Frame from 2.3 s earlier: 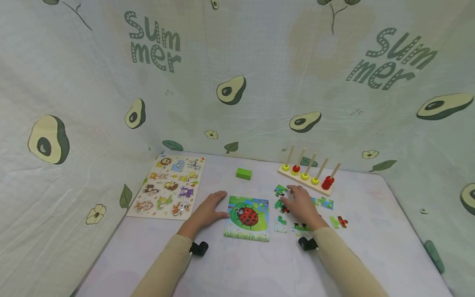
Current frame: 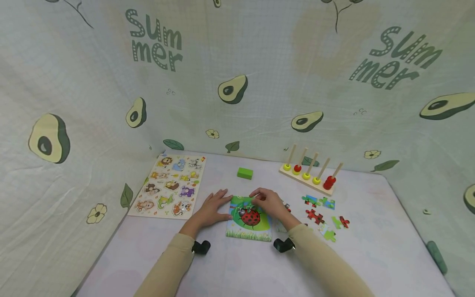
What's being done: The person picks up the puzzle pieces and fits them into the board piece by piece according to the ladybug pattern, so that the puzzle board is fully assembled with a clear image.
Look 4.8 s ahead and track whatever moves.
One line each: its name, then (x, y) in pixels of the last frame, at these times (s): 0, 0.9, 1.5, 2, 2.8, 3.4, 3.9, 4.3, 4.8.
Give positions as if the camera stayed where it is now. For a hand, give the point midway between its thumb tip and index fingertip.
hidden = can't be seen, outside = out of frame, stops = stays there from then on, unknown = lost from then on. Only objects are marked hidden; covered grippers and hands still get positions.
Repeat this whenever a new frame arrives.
green corner puzzle piece: (247, 203) (238, 202) stops
right hand: (252, 201) (242, 202) (239, 206) (239, 206) (253, 203) (274, 206) (302, 203) (316, 203) (317, 204)

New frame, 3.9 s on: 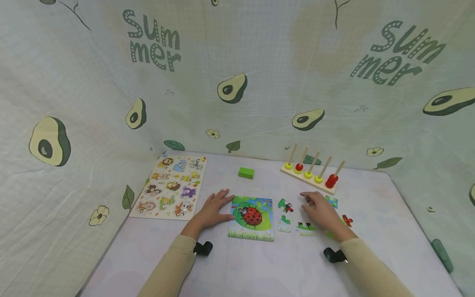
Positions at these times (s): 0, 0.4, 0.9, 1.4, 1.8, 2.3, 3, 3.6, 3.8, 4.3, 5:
blue and green edge puzzle piece: (312, 199) (312, 199) (313, 198) (312, 199) (311, 200) (310, 200) (302, 197) (287, 201) (282, 201) (265, 202) (251, 203)
right hand: (304, 202) (318, 202) (320, 203) (319, 202) (318, 203) (318, 203) (311, 198) (293, 201) (289, 201) (271, 203) (255, 205)

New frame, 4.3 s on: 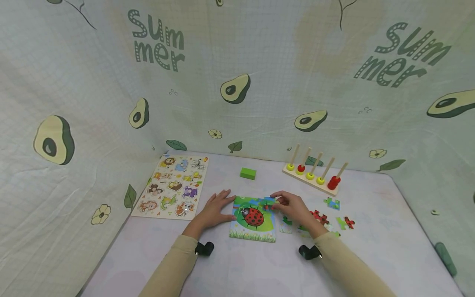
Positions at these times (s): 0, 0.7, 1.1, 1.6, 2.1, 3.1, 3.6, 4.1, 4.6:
blue and green edge puzzle piece: (267, 203) (253, 204) stops
right hand: (273, 204) (257, 205) (256, 207) (255, 210) (254, 210) (264, 207) (279, 208) (305, 207) (333, 205)

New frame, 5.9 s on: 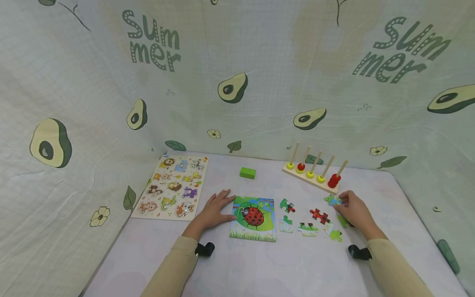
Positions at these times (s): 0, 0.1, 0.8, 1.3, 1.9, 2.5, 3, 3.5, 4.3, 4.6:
blue and green corner puzzle piece: (333, 200) (333, 200) (330, 199) (325, 198) (313, 198) (295, 200) (281, 202) (268, 205) (264, 204) (265, 203)
right hand: (343, 205) (343, 205) (338, 200) (334, 197) (320, 195) (303, 197) (286, 200) (273, 203) (269, 203) (267, 206)

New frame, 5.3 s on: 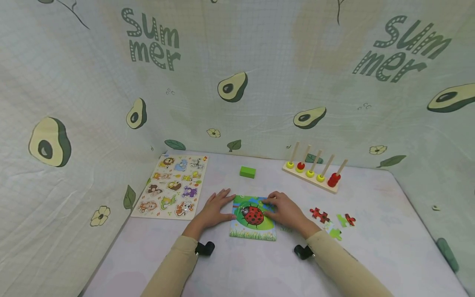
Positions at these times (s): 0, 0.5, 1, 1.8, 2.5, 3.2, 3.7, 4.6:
right hand: (265, 211) (265, 210) (265, 210) (280, 207) (292, 208) (290, 206) (289, 207) (293, 205)

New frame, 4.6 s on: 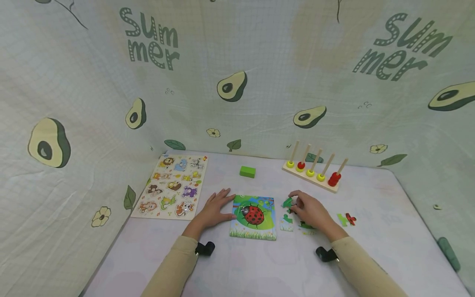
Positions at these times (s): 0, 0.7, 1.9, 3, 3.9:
green puzzle piece with ladybug face: (289, 204) (292, 205) (283, 204) (248, 211) (241, 212)
right hand: (293, 204) (296, 203) (287, 202) (254, 211) (243, 213)

